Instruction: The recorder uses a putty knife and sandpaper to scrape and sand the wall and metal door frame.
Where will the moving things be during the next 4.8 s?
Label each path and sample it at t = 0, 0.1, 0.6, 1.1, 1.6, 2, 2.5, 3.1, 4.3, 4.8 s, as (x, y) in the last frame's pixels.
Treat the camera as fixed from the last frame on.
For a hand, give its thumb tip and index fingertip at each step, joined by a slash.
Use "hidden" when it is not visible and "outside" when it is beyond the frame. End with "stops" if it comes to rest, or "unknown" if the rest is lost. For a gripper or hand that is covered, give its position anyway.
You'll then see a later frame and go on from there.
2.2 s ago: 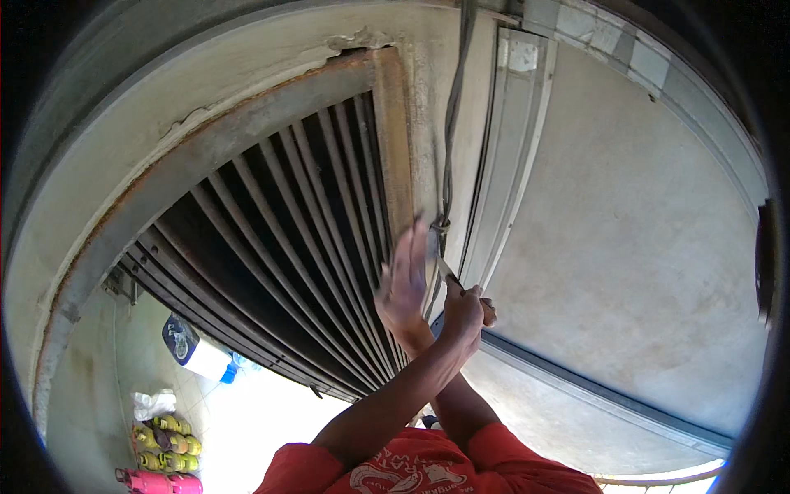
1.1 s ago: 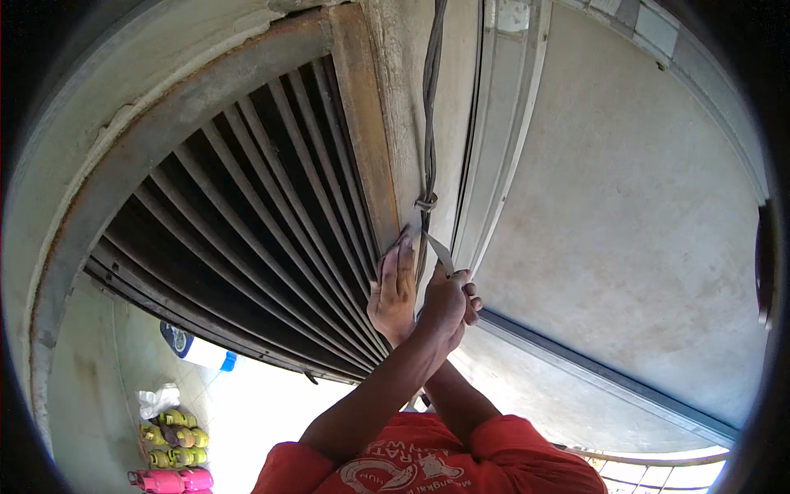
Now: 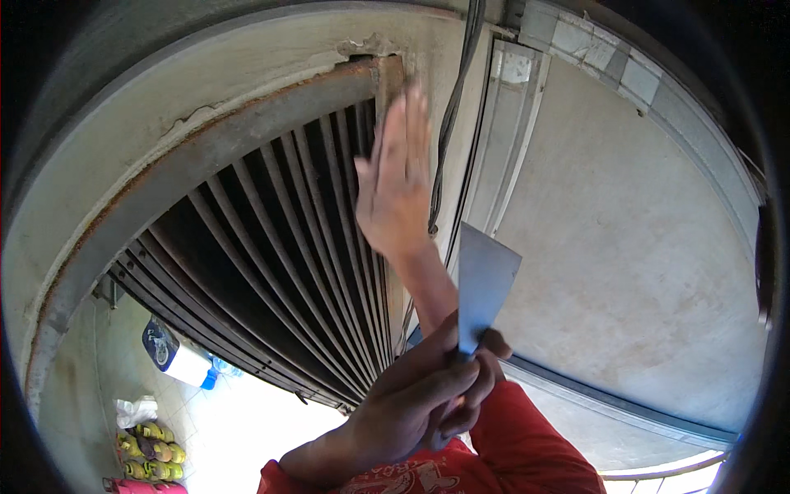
metal putty knife with orange handle: (475, 315) (459, 321) (312, 308) (320, 313) (321, 325) (362, 342) (361, 349) (340, 341) (338, 331) (340, 329)
folded reddish-brown sandpaper: (405, 99) (422, 189) (407, 207) (410, 290) (409, 324) (399, 369) (389, 374) (400, 254) (399, 302) (394, 303)
left hand: (472, 346)/(499, 333) (456, 363)/(487, 351) (323, 351)/(332, 310) (324, 347)/(335, 321) (328, 351)/(339, 335) (389, 363)/(380, 357) (382, 365)/(378, 366) (364, 357)/(364, 347) (363, 345)/(367, 337) (363, 343)/(365, 331)
right hand: (365, 170)/(405, 114) (378, 235)/(412, 191) (361, 260)/(402, 206) (378, 316)/(408, 290) (408, 337)/(425, 318) (417, 374)/(408, 358) (401, 366)/(395, 359) (383, 266)/(411, 248) (395, 312)/(398, 300) (388, 312)/(391, 298)

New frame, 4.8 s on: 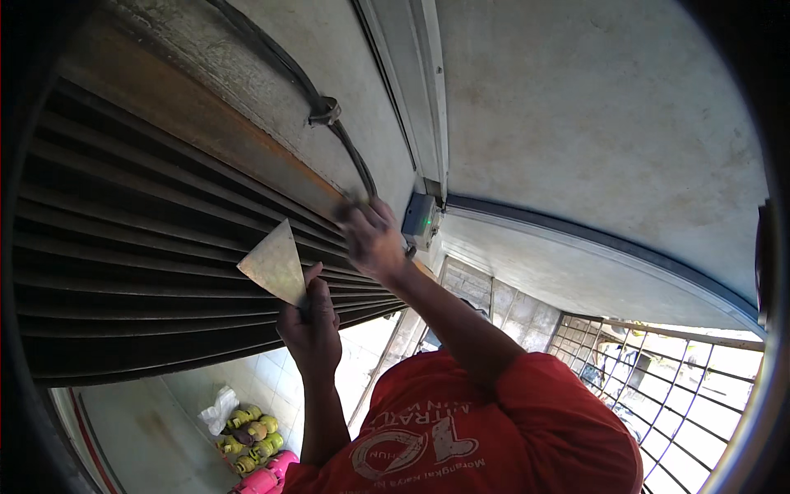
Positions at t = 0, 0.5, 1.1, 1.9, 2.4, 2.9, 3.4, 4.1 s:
metal putty knife with orange handle: (289, 282) (268, 278) (259, 273) (280, 269) (281, 273) (289, 265) (283, 251) (268, 260)
folded reddish-brown sandpaper: (348, 211) (307, 161) (332, 171) (326, 162) (368, 195) (346, 192) (321, 161) (312, 171)
left hand: (321, 286)/(320, 266) (310, 292)/(312, 272) (262, 299)/(265, 286) (282, 296)/(287, 286) (282, 299)/(289, 293) (289, 288)/(294, 280) (289, 276)/(292, 264) (269, 289)/(273, 279)
right hand: (346, 224)/(339, 208) (322, 198)/(324, 186) (335, 168)/(336, 163) (343, 182)/(345, 171) (361, 202)/(363, 183) (346, 202)/(348, 179) (335, 184)/(336, 159) (329, 206)/(317, 169)

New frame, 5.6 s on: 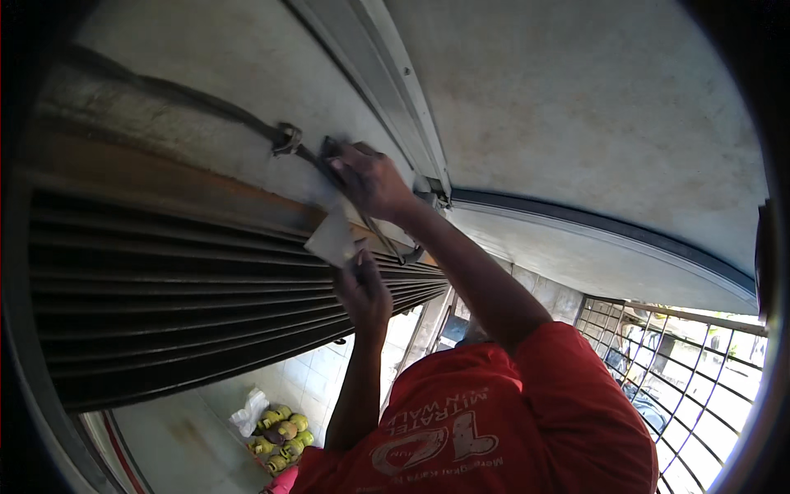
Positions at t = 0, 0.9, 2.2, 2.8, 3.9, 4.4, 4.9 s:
metal putty knife with orange handle: (341, 249) (347, 236) (324, 248) (351, 285) (353, 269) stops
folded reddish-brown sandpaper: (334, 156) (331, 139) (361, 191) (385, 179) (381, 199) (372, 202) (374, 213)
left hand: (362, 257)/(359, 244) (376, 238)/(371, 224) (356, 252)/(354, 230) (376, 290)/(379, 281) (368, 269)/(369, 259) (358, 282)/(363, 259) (358, 286)/(348, 249)
right hand: (329, 166)/(325, 161) (331, 144)/(333, 133) (370, 193)/(374, 177) (394, 176)/(392, 171) (376, 203)/(369, 194) (373, 202)/(361, 199) (384, 208)/(374, 216)

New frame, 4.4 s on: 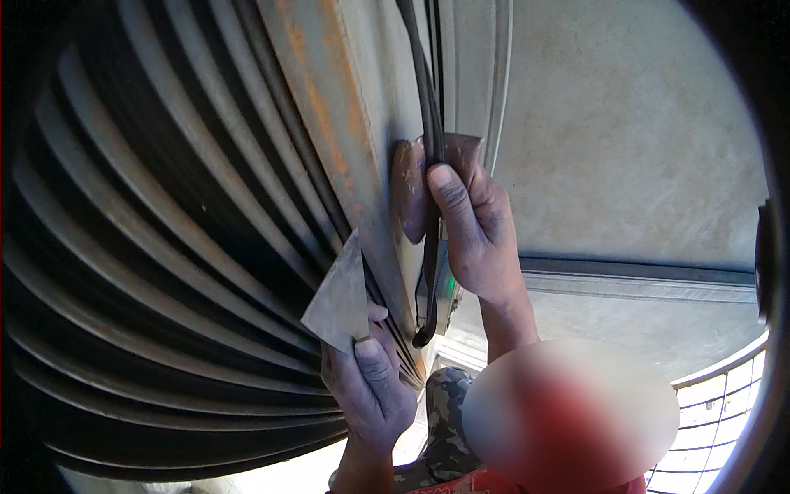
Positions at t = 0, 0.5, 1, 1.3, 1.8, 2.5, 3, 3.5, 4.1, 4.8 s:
metal putty knife with orange handle: (344, 321) (352, 319) (349, 324) (352, 325) (353, 313) (382, 202) (278, 48) (329, 139) (339, 147) (333, 152)
folded reddish-brown sandpaper: (427, 177) (445, 175) (444, 179) (422, 161) (452, 156) (404, 213) (375, 183) (395, 234) (374, 200) (356, 181)
left hand: (359, 343)/(369, 306) (366, 347)/(349, 274) (370, 349)/(367, 285) (366, 339)/(380, 306) (369, 330)/(377, 309) (338, 266)/(362, 165) (243, 51)/outside (293, 167)/(321, 114) (297, 188)/(344, 128) (286, 191)/(345, 133)
right hand: (435, 169)/(403, 174) (475, 157)/(437, 190) (480, 154)/(445, 196) (453, 164)/(433, 152) (445, 188)/(447, 170) (399, 243)/(392, 204) (394, 229)/(383, 180) (402, 272)/(391, 231) (400, 256)/(385, 224) (384, 243)/(368, 206)

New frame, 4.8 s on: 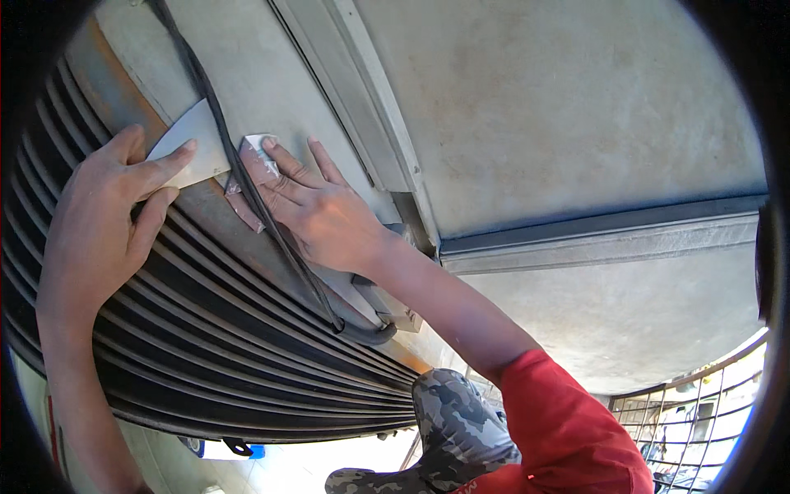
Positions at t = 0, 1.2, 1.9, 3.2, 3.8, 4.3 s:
metal putty knife with orange handle: (180, 156) (188, 158) (219, 219) (168, 176) (84, 143) (77, 180)
folded reddish-brown sandpaper: (253, 177) (266, 170) (300, 208) (294, 207) (247, 136) (270, 97)
left hand: (154, 189)/(185, 140) (153, 189)/(186, 140) (201, 238)/(218, 204) (144, 209)/(169, 163) (70, 185)/(87, 122) (72, 224)/(80, 162)
right hand: (299, 231)/(263, 196) (303, 234)/(273, 202) (320, 250)/(296, 214) (323, 257)/(293, 227) (264, 189)/(247, 149) (266, 139)/(258, 92)

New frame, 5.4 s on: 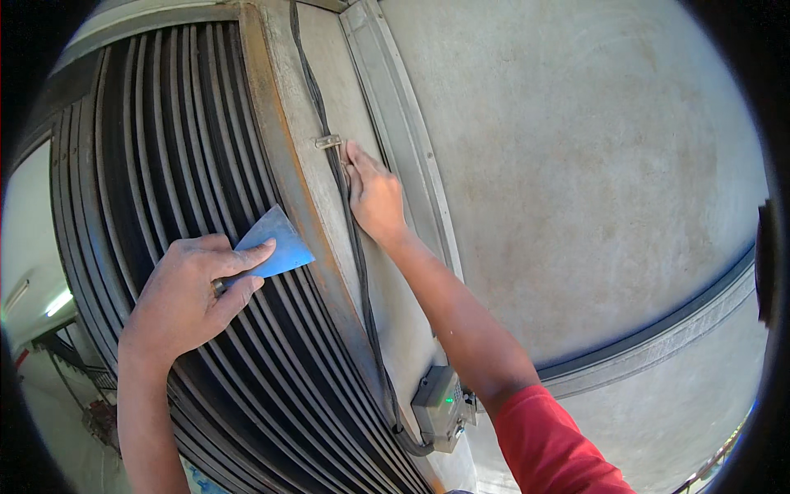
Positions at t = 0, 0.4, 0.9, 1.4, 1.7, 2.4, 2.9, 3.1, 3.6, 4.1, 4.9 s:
metal putty knife with orange handle: (257, 253) (261, 263) (257, 268) (258, 207) (266, 141) (310, 154) (311, 160) (316, 214) (327, 226) (330, 230) (338, 235)
folded reddish-brown sandpaper: (349, 157) (348, 148) (358, 223) (359, 215) (355, 209) (375, 187) (373, 175) (363, 266) (370, 251) (376, 202) (373, 208)
left hand: (248, 284)/(265, 245) (249, 296)/(267, 256) (245, 304)/(263, 259) (234, 242)/(267, 195) (232, 161)/(272, 130) (276, 170)/(307, 147) (289, 174)/(315, 152) (301, 221)/(320, 201) (309, 226)/(323, 211) (305, 230)/(320, 215) (325, 225)/(313, 208)
right hand: (346, 169)/(352, 146) (343, 151)/(335, 132) (350, 251)/(348, 206) (359, 231)/(354, 194) (359, 228)/(351, 196) (365, 222)/(363, 186) (370, 207)/(367, 175) (375, 285)/(363, 238) (378, 271)/(362, 236) (376, 229)/(366, 198) (369, 245)/(364, 206)

